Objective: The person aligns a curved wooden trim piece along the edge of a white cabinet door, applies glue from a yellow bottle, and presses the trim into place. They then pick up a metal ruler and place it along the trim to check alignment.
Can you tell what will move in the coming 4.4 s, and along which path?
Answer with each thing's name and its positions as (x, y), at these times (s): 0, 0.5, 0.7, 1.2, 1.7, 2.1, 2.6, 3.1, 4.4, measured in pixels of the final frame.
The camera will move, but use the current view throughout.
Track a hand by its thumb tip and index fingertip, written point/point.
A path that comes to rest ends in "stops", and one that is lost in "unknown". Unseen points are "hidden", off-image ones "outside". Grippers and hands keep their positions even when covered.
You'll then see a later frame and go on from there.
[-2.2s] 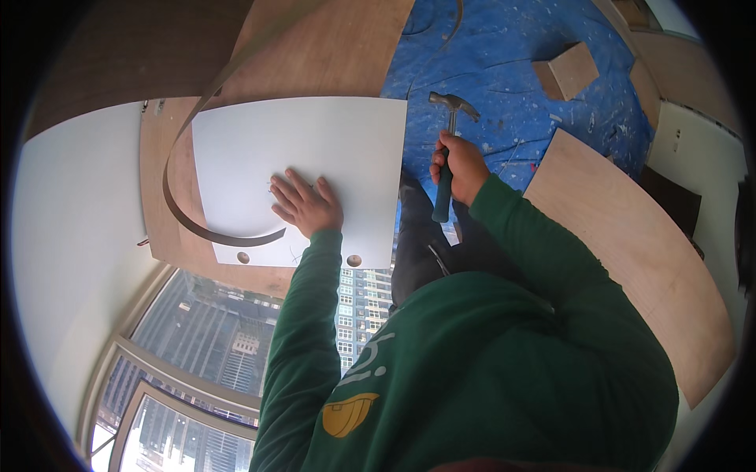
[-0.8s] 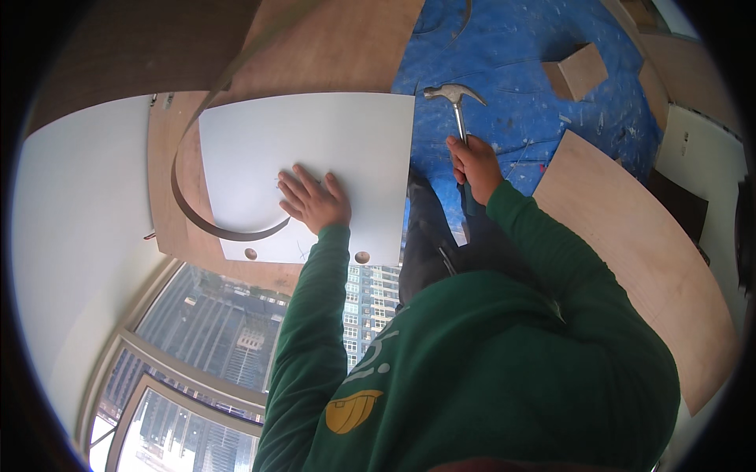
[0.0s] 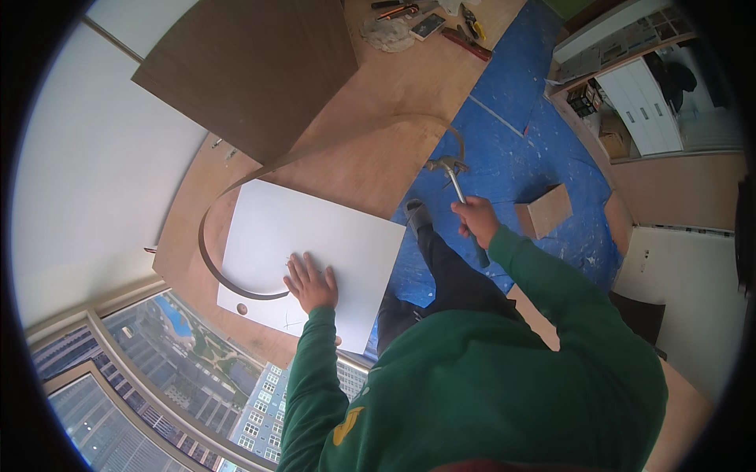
claw hammer with teal handle: (463, 203) (457, 76) stops
white plywood cabinet door: (307, 260) (307, 260) (307, 260) (307, 260) (303, 271) (305, 273) (306, 274) (306, 274) (243, 241)
long brown edge trim strip: (348, 131) (348, 131) (348, 131) (348, 131) (348, 131) (325, 139) (330, 135) (330, 135) (380, 40)
left hand: (327, 270)/(304, 254) (355, 280)/(334, 271) (398, 289)/(401, 290) (392, 319)/(397, 330) (318, 327)/(330, 326) (319, 332)/(328, 329) (310, 342)/(320, 336) (296, 333)/(303, 331) (245, 322)/(242, 318)
right hand: (453, 204)/(457, 213) (452, 84)/(453, 85) (449, 77)/(450, 76) (418, 94)/(415, 88) (376, 220)/(381, 216) (323, 193)/(331, 186) (312, 202)/(329, 185) (307, 209)/(323, 192) (288, 125)/(275, 133)

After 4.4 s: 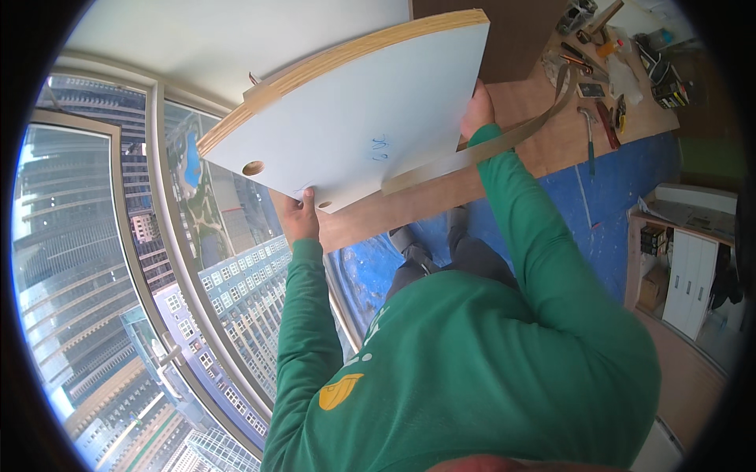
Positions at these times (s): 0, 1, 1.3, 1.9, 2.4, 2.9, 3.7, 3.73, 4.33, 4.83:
white plywood cabinet door: (366, 124) (391, 139) (392, 141) (393, 140) (370, 147) (360, 139) (360, 142) (362, 142) (379, 132) (380, 133)
long brown edge trim strip: (567, 77) (592, 112) (596, 123) (549, 170) (531, 185) (575, 219) (601, 181) (600, 180) (614, 165) (607, 151)
left hand: (308, 186)/(303, 183) (397, 143)/(387, 97) (397, 116)/(379, 94) (373, 119)/(352, 97) (320, 120)/(296, 98) (309, 104)/(288, 86) (309, 106)/(285, 86) (309, 106)/(286, 86) (365, 84)/(327, 65) (366, 94)/(331, 72)
right hand: (467, 75)/(451, 72) (472, 98)/(455, 99) (493, 138)/(482, 138) (554, 155)/(557, 152) (520, 192)/(523, 187) (590, 227)/(592, 222) (690, 201)/(687, 197) (692, 201)/(688, 196) (717, 233)/(717, 218) (725, 207)/(724, 205)

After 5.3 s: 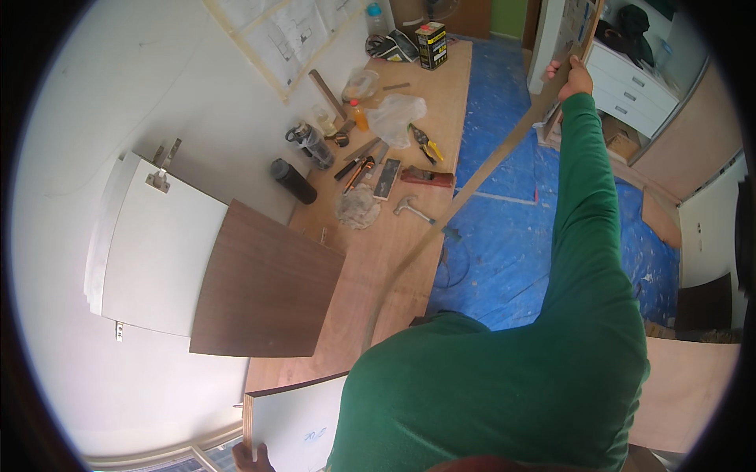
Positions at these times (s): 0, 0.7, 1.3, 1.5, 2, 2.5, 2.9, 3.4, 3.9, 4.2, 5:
white plywood cabinet door: (298, 426) (295, 428) (296, 429) (295, 429) (299, 427) (303, 425) (305, 423) (313, 429) (324, 433) stops
long brown edge trim strip: (461, 198) (452, 178) (446, 188) (443, 182) (418, 191) (392, 194) (393, 204) (381, 229) (381, 250) stops
left hand: (262, 443)/(245, 441) (262, 445)/(245, 442) (263, 444)/(245, 441) (262, 442)/(244, 439) (263, 448)/(247, 448) (261, 445)/(246, 450) (265, 451)/(248, 455) (273, 467)/(255, 468) outside outside outside
right hand: (565, 58)/(562, 57) (547, 70)/(549, 69) (567, 108)/(566, 105) (560, 114)/(559, 113) (534, 108)/(530, 110) (452, 58)/(457, 46) (415, 111)/(420, 103) (380, 154)/(382, 150) (372, 205)/(373, 203) (365, 181)/(358, 173) (370, 173)/(360, 168)

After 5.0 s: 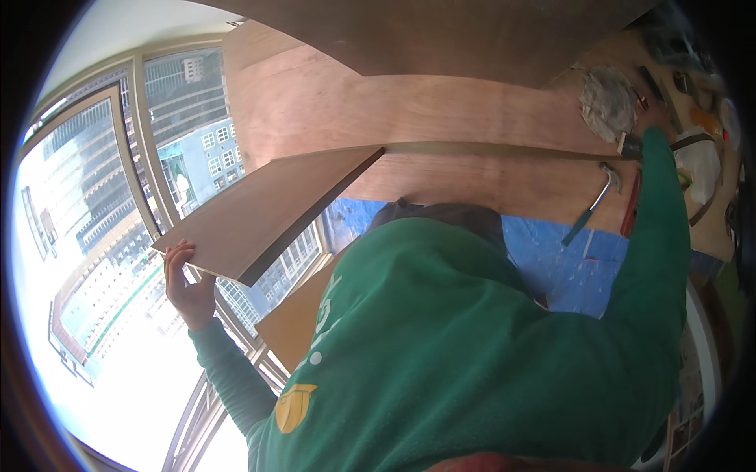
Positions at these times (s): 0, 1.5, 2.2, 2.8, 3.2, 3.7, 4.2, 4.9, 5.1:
white plywood cabinet door: (269, 210) (218, 255) (232, 231) (228, 246) (235, 254) (236, 255) (245, 233) (234, 258) (242, 239)
orange and black utility knife: (641, 104) (401, 256) (405, 234) (284, 262) (265, 264) (263, 261) (263, 260) (354, 218) (395, 195)
left hand: (210, 259)/(192, 251) (221, 244)/(188, 246) (220, 232)/(192, 233) (221, 247)/(200, 241) (247, 266)/(241, 251) (231, 254)/(234, 243) (206, 276)/(211, 273) (231, 243)/(203, 222) (238, 234)/(219, 202)
right hand: (642, 106)/(647, 91) (414, 242)/(426, 225) (418, 230)/(422, 214) (312, 236)/(321, 201) (291, 230)/(304, 200) (288, 227)/(302, 200) (287, 227)/(301, 197) (380, 203)/(391, 171) (408, 189)/(409, 175)

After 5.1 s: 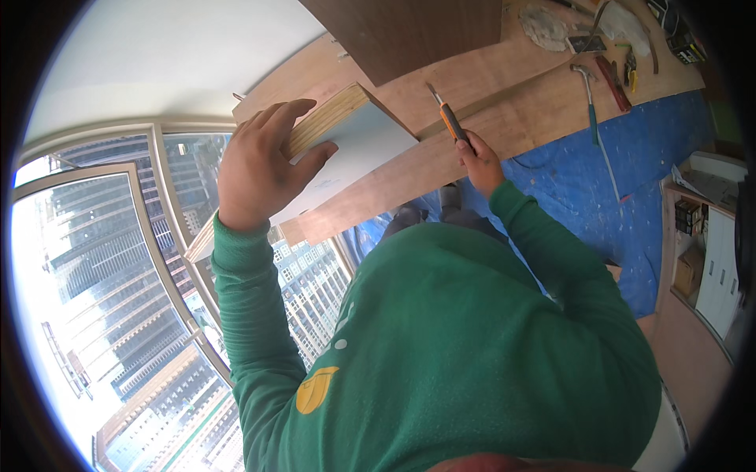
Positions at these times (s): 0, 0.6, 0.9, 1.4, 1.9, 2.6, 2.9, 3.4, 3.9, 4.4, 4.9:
white plywood cabinet door: (328, 157) (313, 171) (311, 173) (320, 166) (320, 168) (316, 166) (318, 164) (323, 159) (339, 160) stops
orange and black utility knife: (452, 124) (448, 155) (453, 154) (448, 157) (448, 159) (447, 157) (446, 155) (447, 157) (440, 167) stops
left hand: (324, 149)/(306, 105) (327, 136)/(298, 109) (328, 135)/(299, 109) (325, 135)/(294, 101) (324, 135)/(295, 106) (322, 130)/(291, 103) (319, 128)/(292, 101) (318, 131)/(290, 101) (322, 150)/(300, 120) stops
right hand: (456, 140)/(451, 135) (450, 180)/(449, 172) (457, 179)/(456, 171) (453, 169)/(454, 177) (451, 179)/(452, 180) (452, 176)/(453, 179) (453, 172)/(454, 178) (454, 172)/(456, 179) (446, 180)/(448, 171) (439, 176)/(442, 168) (438, 175)/(440, 164)

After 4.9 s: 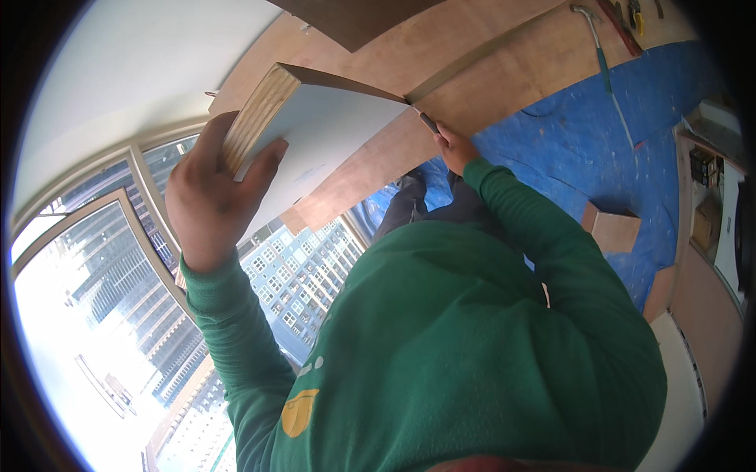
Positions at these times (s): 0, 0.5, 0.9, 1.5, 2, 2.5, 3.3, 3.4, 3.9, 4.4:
orange and black utility knife: (432, 126) (437, 132) (440, 134) (431, 125) (437, 134) (435, 126) (443, 137) (450, 137) (431, 124) (439, 135)
left hand: (276, 148)/(239, 118) (280, 149)/(243, 120) (276, 151)/(236, 127) (280, 154)/(246, 124) (275, 154)/(242, 127) (278, 156)/(246, 129) (281, 155)/(243, 129) (279, 157)/(246, 131) stops
right hand: (437, 137)/(437, 123) (442, 144)/(444, 131) (444, 147)/(446, 135) (436, 135)/(435, 122) (443, 145)/(445, 133) (441, 137)/(440, 123) (451, 149)/(452, 135) (453, 148)/(453, 134) (437, 135)/(437, 122) (444, 147)/(445, 134)

